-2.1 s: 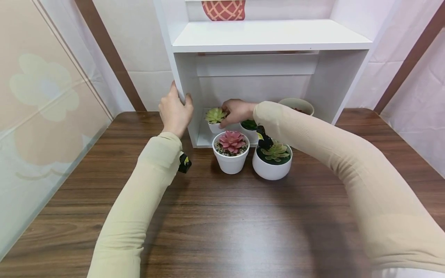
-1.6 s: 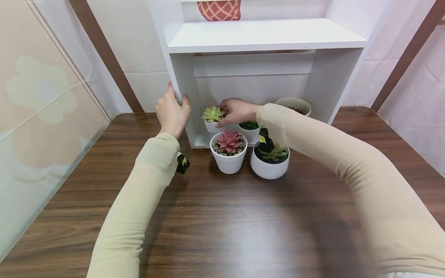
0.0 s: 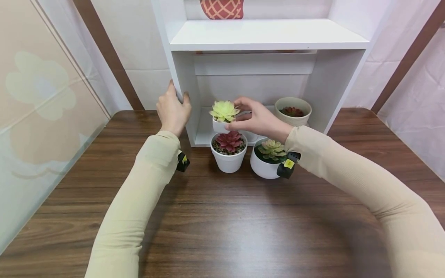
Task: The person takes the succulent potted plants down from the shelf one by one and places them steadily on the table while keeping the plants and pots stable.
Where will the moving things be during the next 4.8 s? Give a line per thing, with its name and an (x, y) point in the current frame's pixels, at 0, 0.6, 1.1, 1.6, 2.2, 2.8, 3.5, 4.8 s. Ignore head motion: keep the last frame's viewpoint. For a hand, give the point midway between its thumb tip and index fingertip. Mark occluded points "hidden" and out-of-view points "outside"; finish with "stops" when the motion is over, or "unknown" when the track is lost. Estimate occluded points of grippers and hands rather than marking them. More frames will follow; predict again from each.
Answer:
yellow-green succulent in small square white pot: (223, 117) (226, 126) (230, 133) (230, 147) (230, 163) (230, 178) stops
right hand: (220, 117) (222, 127) (225, 134) (227, 147) (228, 163) (227, 177) stops

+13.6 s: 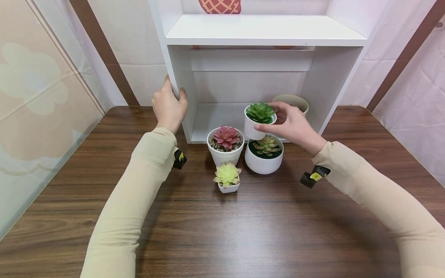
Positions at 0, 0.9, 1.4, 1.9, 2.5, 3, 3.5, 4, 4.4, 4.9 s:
dark green succulent in round white pot: (259, 120) (261, 130) (263, 136) (265, 147) (268, 157) (268, 169) (268, 175) stops
right hand: (252, 117) (254, 127) (256, 131) (256, 143) (261, 154) (261, 164) (260, 172) (259, 174) stops

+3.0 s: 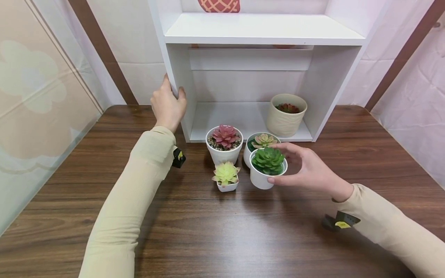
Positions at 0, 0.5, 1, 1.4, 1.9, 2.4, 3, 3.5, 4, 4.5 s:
right hand: (260, 163) (259, 171) (258, 173) (256, 173) (255, 172) (255, 172) (255, 171) (257, 170) (267, 159) (277, 139)

